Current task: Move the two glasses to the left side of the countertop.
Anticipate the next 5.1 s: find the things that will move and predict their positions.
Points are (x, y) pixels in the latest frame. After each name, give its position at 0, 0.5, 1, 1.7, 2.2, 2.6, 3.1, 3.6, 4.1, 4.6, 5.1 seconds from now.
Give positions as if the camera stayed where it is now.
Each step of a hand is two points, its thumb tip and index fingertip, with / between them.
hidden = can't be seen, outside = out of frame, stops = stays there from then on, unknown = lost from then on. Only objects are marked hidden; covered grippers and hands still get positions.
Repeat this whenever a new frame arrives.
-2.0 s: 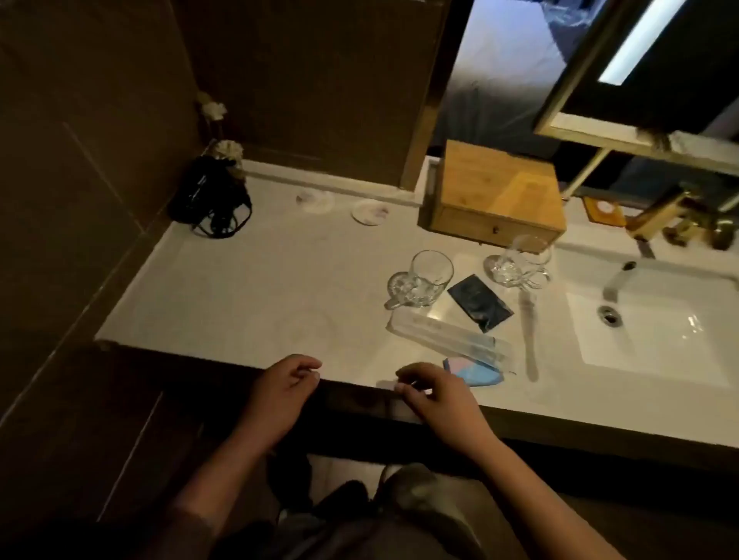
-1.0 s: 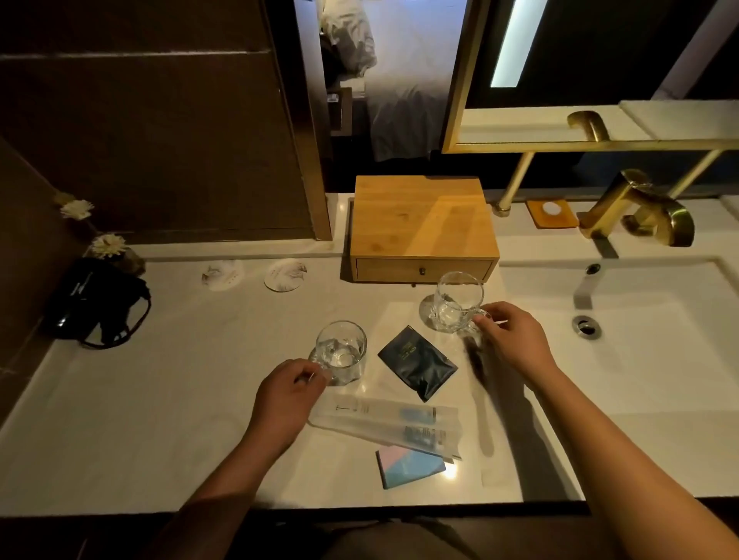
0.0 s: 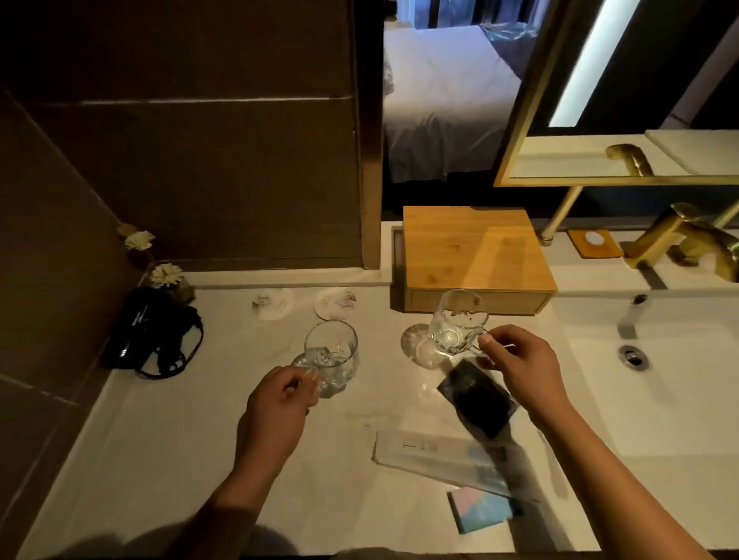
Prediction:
clear glass mug: (330, 352) (251, 316) (258, 281) (261, 288) (259, 287) (263, 290) (258, 285) (263, 286) stops
clear glass mug: (457, 322) (355, 302) (326, 281) (330, 283) (331, 279) (331, 284) (331, 284) (335, 281) (328, 285) stops
left hand: (314, 374)/(313, 382) (238, 339)/(242, 348) (250, 297)/(243, 311) (247, 305)/(249, 311) (247, 304)/(245, 302) (249, 307)/(249, 306) (256, 302)/(254, 299) (258, 310)/(260, 310) (257, 311)/(259, 311) (261, 309)/(261, 307) (263, 309)/(262, 306)
right hand: (482, 336)/(479, 342) (380, 314)/(379, 321) (348, 294)/(350, 300) (351, 298)/(352, 301) (350, 294)/(350, 298) (344, 301)/(347, 309) (344, 299)/(343, 308) (340, 301)/(338, 309) (329, 306)/(327, 315) stops

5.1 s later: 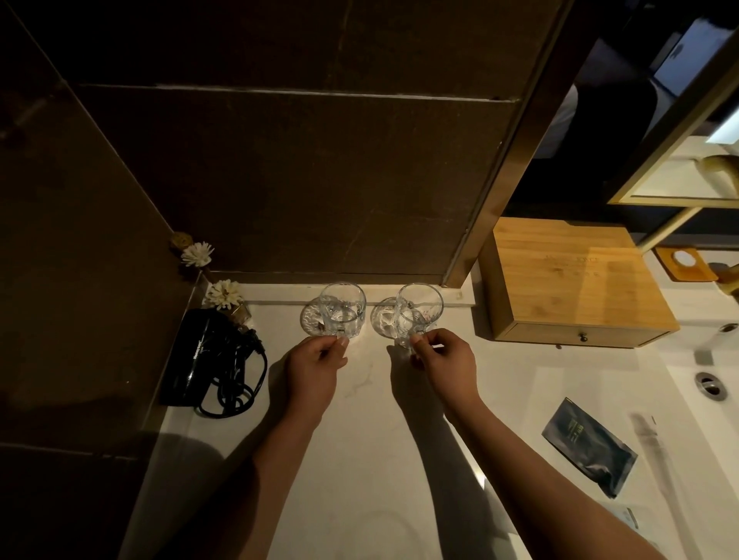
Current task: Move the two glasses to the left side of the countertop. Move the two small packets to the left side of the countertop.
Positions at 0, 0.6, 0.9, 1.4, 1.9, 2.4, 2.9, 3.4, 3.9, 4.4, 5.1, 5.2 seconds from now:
blue and pink packet: hidden hidden hidden hidden hidden outside outside outside (715, 508) (641, 463) (403, 419) (375, 418)
black sachet: (589, 447) (589, 447) (589, 447) (589, 447) (589, 447) (589, 447) (589, 447) (596, 436) (606, 423) (500, 427) (413, 458) (400, 459)
left hand: (345, 341)/(345, 337) (347, 340)/(350, 340) (346, 339)/(350, 341) (338, 352)/(338, 342) (371, 441)/(376, 425) (578, 532)/(573, 476) (577, 493)/(575, 457) (585, 459)/(608, 409) (602, 424)/(596, 408) (491, 428)/(510, 423) (387, 417)/(382, 404) (363, 407)/(357, 390)
right hand: (415, 334)/(412, 350) (415, 334)/(411, 344) (416, 334)/(411, 346) (433, 343)/(427, 347) (470, 409)/(465, 407) (642, 492)/(631, 482) outside outside/(685, 543) (700, 521)/(709, 492) (628, 480)/(636, 451) (403, 435)/(413, 396) (373, 437)/(384, 399)

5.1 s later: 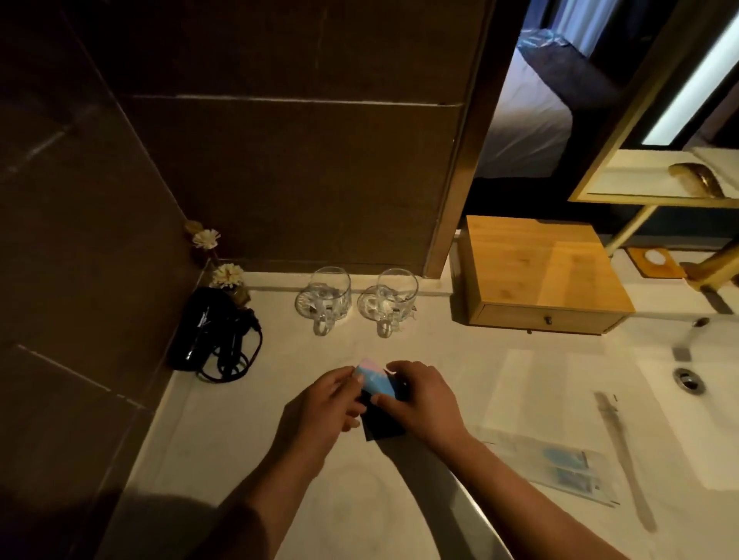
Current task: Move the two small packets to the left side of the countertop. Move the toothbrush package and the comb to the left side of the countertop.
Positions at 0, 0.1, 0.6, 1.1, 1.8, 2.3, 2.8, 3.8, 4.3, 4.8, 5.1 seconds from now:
blue and pink packet: (374, 380) (349, 378) (331, 369) (327, 363) (326, 359) (326, 354) stops
black sachet: (382, 416) (371, 416) (389, 404) (404, 373) (391, 355) (382, 351) stops
left hand: (359, 375)/(357, 369) (340, 370)/(336, 358) (335, 386)/(319, 349) (328, 392)/(334, 367) (325, 393)/(328, 368) (327, 375)/(326, 356) (325, 373)/(327, 353) (323, 381)/(327, 357) (337, 400)/(339, 374) (502, 461)/(507, 423) (527, 461)/(520, 432)
right hand: (373, 393)/(386, 364) (347, 394)/(360, 366) (393, 388)/(398, 373) (392, 395)/(414, 372) (396, 386)/(394, 362) (385, 376)/(383, 356) (386, 375)/(386, 354) (392, 375)/(389, 358) (423, 388)/(426, 364) (602, 483)/(603, 459) (596, 493)/(605, 468)

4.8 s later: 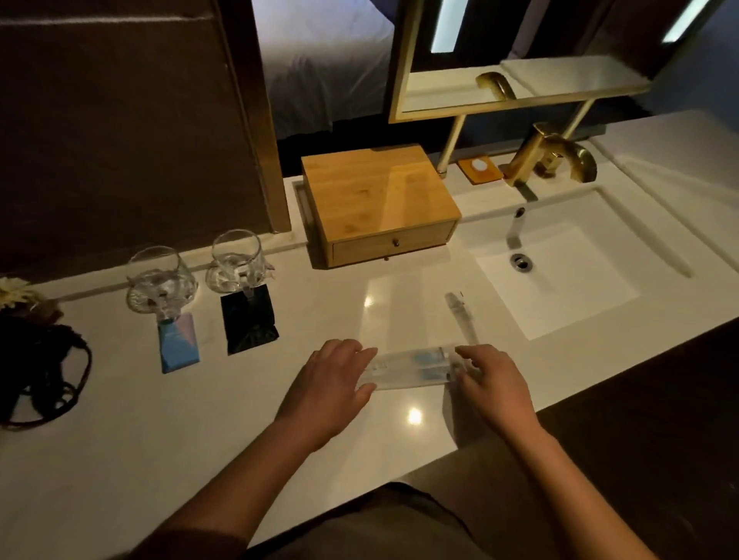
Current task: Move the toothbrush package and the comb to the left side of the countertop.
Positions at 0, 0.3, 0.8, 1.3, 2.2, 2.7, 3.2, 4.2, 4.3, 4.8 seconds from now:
frosted toothbrush package: (393, 364) (400, 363) (393, 367) (359, 354) (244, 413) (181, 459) (185, 462) (195, 458) stops
frosted toothbrush package: (396, 379) (412, 376) (408, 390) (385, 378) (292, 403) (245, 452) (263, 445) (257, 441) (256, 442) (245, 439)
left hand: (373, 383)/(374, 348) (398, 373)/(390, 351) (380, 376)/(380, 383) (357, 373)/(360, 365) (240, 409)/(260, 403) (175, 453)/(181, 445) (197, 469)/(199, 426) (199, 480)/(198, 443) stops
right hand: (456, 368)/(455, 348) (453, 377)/(459, 355) (460, 365)/(457, 359) (437, 318)/(441, 318) (297, 369)/(300, 380) (259, 419)/(259, 430) (273, 412)/(277, 408) (264, 416)/(259, 404) (256, 417)/(251, 409) (243, 412)/(245, 398)

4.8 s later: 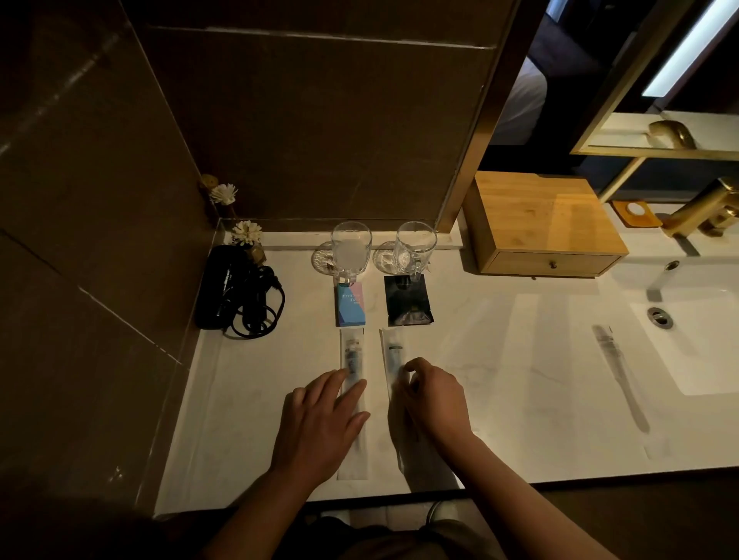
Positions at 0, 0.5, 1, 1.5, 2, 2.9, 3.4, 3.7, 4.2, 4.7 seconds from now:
comb in clear wrapper: (621, 378) (621, 378) (621, 378) (621, 378) (623, 372) (570, 374) (458, 387) (450, 391) (441, 386) (436, 388)
left hand: (362, 419)/(355, 391) (362, 417)/(355, 388) (360, 408)/(351, 385) (324, 370)/(317, 349) (328, 371)/(318, 349) stops
right hand: (404, 377)/(403, 366) (402, 375)/(403, 368) (401, 375)/(405, 366) (509, 373)/(513, 369) (613, 364)/(638, 372) (575, 353)/(569, 364) (458, 369)/(458, 369) (468, 374)/(463, 368) (463, 375)/(453, 369) (451, 371)/(451, 374)

